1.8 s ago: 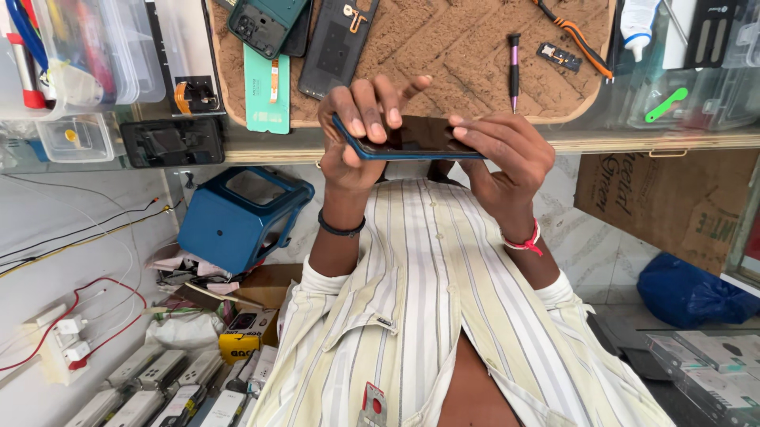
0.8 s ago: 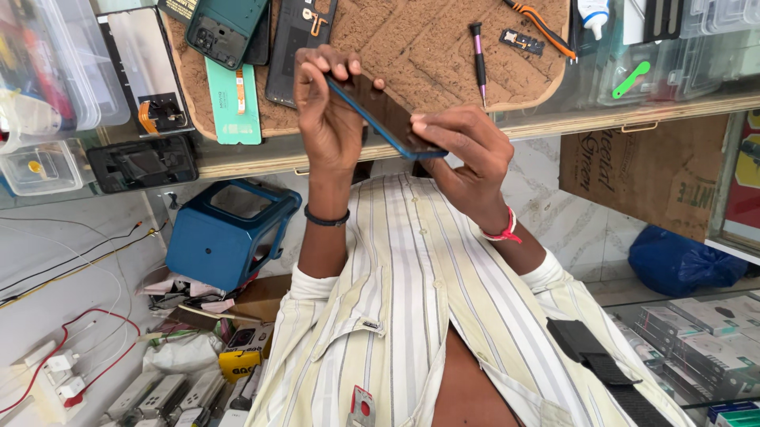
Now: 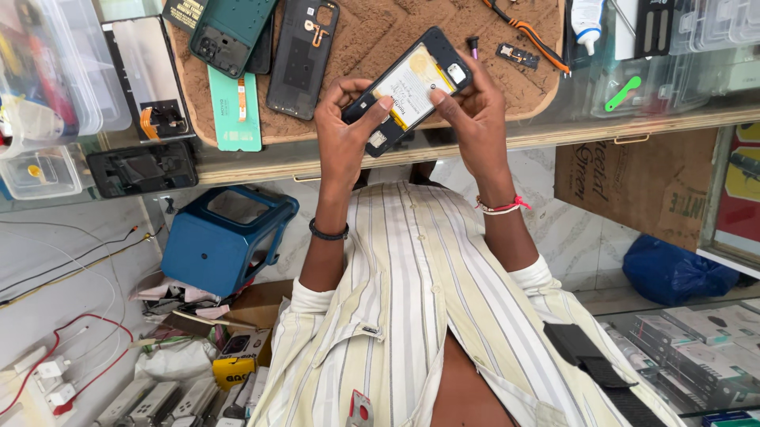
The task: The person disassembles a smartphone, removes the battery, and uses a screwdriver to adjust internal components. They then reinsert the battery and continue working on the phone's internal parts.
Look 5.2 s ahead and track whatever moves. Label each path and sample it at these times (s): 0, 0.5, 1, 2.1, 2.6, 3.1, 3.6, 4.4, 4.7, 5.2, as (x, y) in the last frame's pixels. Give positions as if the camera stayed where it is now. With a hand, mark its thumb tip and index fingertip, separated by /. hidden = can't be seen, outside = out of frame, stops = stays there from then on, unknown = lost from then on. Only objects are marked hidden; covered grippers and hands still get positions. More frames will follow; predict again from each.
blue smartphone with exposed battery: (407, 91) (408, 102) (411, 79) (408, 90) (411, 92) (418, 111) (414, 110) (407, 106) stops
left hand: (390, 101)/(373, 87) (401, 91)/(390, 90) (401, 71)/(392, 64) (387, 89)/(381, 72) (391, 92)/(386, 75) (400, 106)/(400, 88) (398, 101)/(401, 83) stops
right hand: (433, 93)/(446, 54) (424, 92)/(431, 56) (432, 76)/(429, 52) (435, 105)/(450, 69) (438, 104)/(453, 69) (461, 91)/(463, 67) (461, 86)/(450, 72) (440, 89)/(441, 63) (443, 86)/(442, 61) (448, 82)/(444, 69)

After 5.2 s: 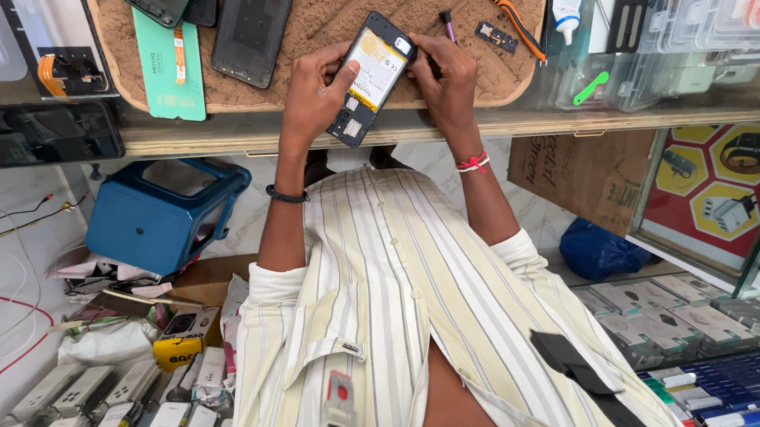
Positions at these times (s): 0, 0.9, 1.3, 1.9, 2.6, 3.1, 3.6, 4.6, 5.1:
blue smartphone with exposed battery: (369, 79) (370, 78) (370, 78) (370, 79) (370, 80) (369, 73) (365, 73) (360, 65) (363, 77)
left hand: (357, 63)/(360, 45) (356, 63)/(357, 44) (356, 64)/(358, 45) (357, 62)/(359, 45) (356, 63)/(357, 43) (354, 57)/(355, 37) (351, 59)/(354, 39) (342, 53)/(345, 31) (352, 64)/(354, 40)
right hand: (417, 50)/(414, 33) (416, 56)/(410, 33) (410, 59)/(412, 36) (409, 59)/(412, 35) (410, 59)/(412, 35) (420, 46)/(413, 35) (405, 51)/(410, 51) (412, 43)/(407, 35) (410, 42)/(398, 37)

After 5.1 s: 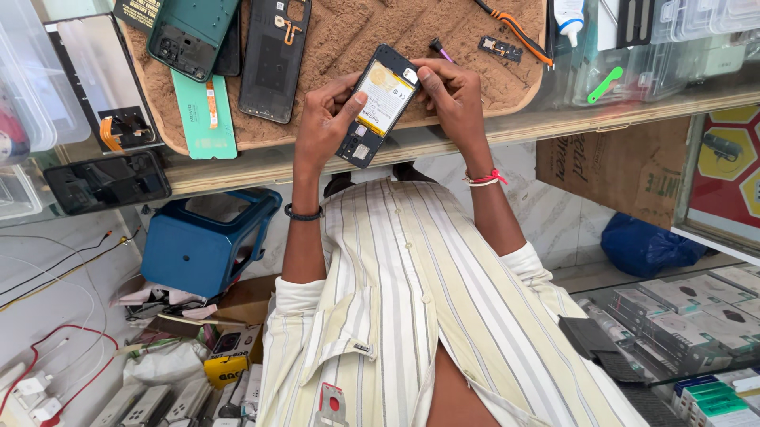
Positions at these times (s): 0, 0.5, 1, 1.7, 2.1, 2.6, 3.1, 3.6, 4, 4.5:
blue smartphone with exposed battery: (378, 106) (381, 111) (379, 113) (381, 114) (381, 118) (382, 46) (382, 67) (387, 79) (385, 60) (336, 38)
left hand: (366, 95)/(367, 73) (370, 99)/(374, 80) (370, 102)/(373, 80) (370, 102)/(372, 80) (375, 103)/(377, 84) (350, 61)/(356, 36) (357, 69)/(361, 52) (362, 73)/(370, 60) (353, 44)/(366, 38) (301, 8)/outside
right hand: (419, 69)/(409, 65) (414, 79)/(409, 77) (414, 81)/(407, 78) (444, 65)/(439, 64) (398, 89)/(389, 90) (409, 76)/(416, 67) (416, 77)/(415, 86) (403, 62)/(388, 67) (402, 26)/(388, 54) outside

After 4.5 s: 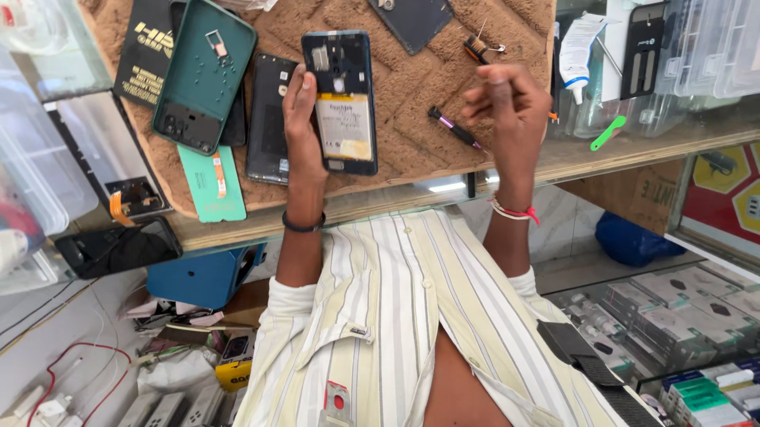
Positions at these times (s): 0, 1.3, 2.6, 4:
blue smartphone with exposed battery: (341, 103) (345, 99) (362, 97) (352, 99)
left hand: (307, 82)/(315, 62) (302, 76)/(359, 54) (318, 79)/(359, 68) (307, 76)/(366, 57)
right hand: (497, 69)/(479, 71) (406, 18)/(413, 29) (354, 93)/(341, 78) (417, 130)/(431, 116)

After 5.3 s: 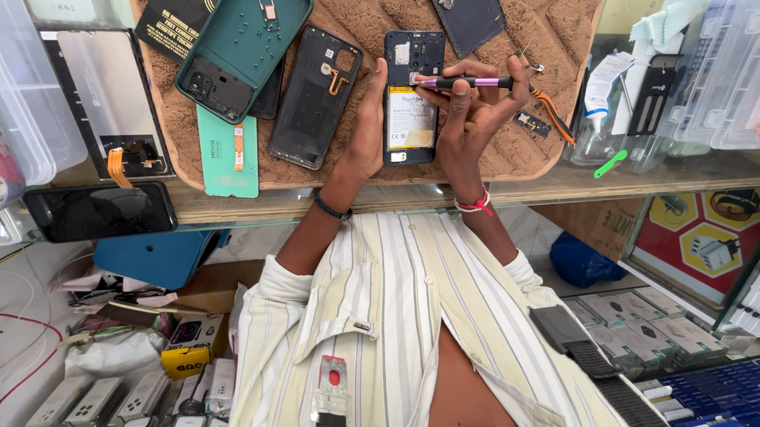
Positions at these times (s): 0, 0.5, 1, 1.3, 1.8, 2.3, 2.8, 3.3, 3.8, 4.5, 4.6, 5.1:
purple and black screwdriver: (463, 82) (436, 87) (432, 90) (431, 88) (439, 86) (425, 91) (429, 89) (428, 88) (434, 80) (498, 93) (494, 91) (483, 122)
left hand: (374, 67)/(415, 64) (378, 73)/(412, 60) (380, 72)/(410, 59) (378, 71)/(413, 60) (379, 72)/(417, 63) (387, 75)/(390, 55) (381, 68)/(412, 57) (379, 62)/(411, 54) (381, 63)/(414, 60) (379, 62)/(435, 55) (382, 62)/(437, 56) (414, 78)/(435, 63)
right hand: (461, 85)/(509, 57) (431, 91)/(448, 75) (430, 91)/(455, 77) (432, 98)/(456, 78) (439, 91)/(466, 70) (420, 87)/(440, 76) (425, 89)/(440, 71) (425, 93)/(439, 78) (428, 82)/(444, 58) (476, 80)/(508, 34) (471, 90)/(499, 42) (471, 12)/outside

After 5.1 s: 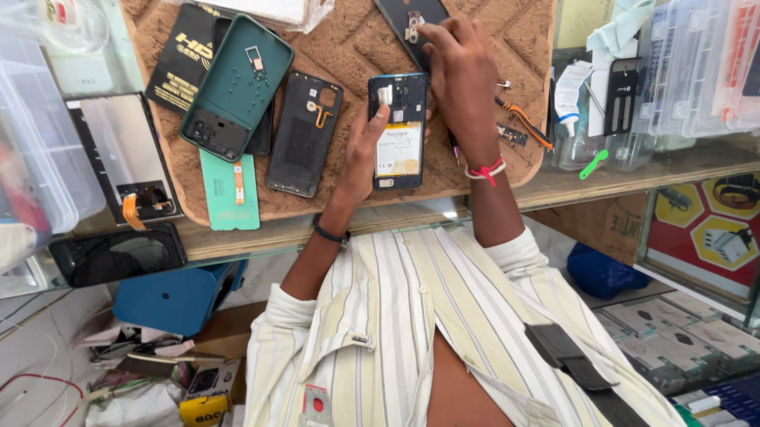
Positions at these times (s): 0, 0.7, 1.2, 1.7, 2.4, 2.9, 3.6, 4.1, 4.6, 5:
blue smartphone with exposed battery: (398, 132) (391, 128) (390, 130) (390, 128) (365, 130) (363, 135) (361, 144) (370, 140) stops
small camera lens cover piece: (413, 26) (430, 41) (406, 85) (418, 69) (407, 79) (405, 130) (397, 129) (410, 123) stops
left hand: (385, 108)/(405, 93) (379, 108)/(390, 90) (374, 106)/(377, 81) (373, 109)/(383, 90) (347, 118)/(354, 89) (347, 131)/(346, 101) (349, 128)/(350, 117) (367, 124)/(354, 103) (370, 121)/(360, 103) (374, 121)/(361, 103)
right hand: (429, 47)/(422, 27) (433, 40)/(430, 23) (409, 82)/(406, 68) (428, 67)/(426, 53) (421, 80)/(423, 75) (408, 120)/(410, 114) (407, 132)/(413, 129) (414, 139)/(421, 132) (432, 114)/(426, 119) (441, 121)/(431, 126)

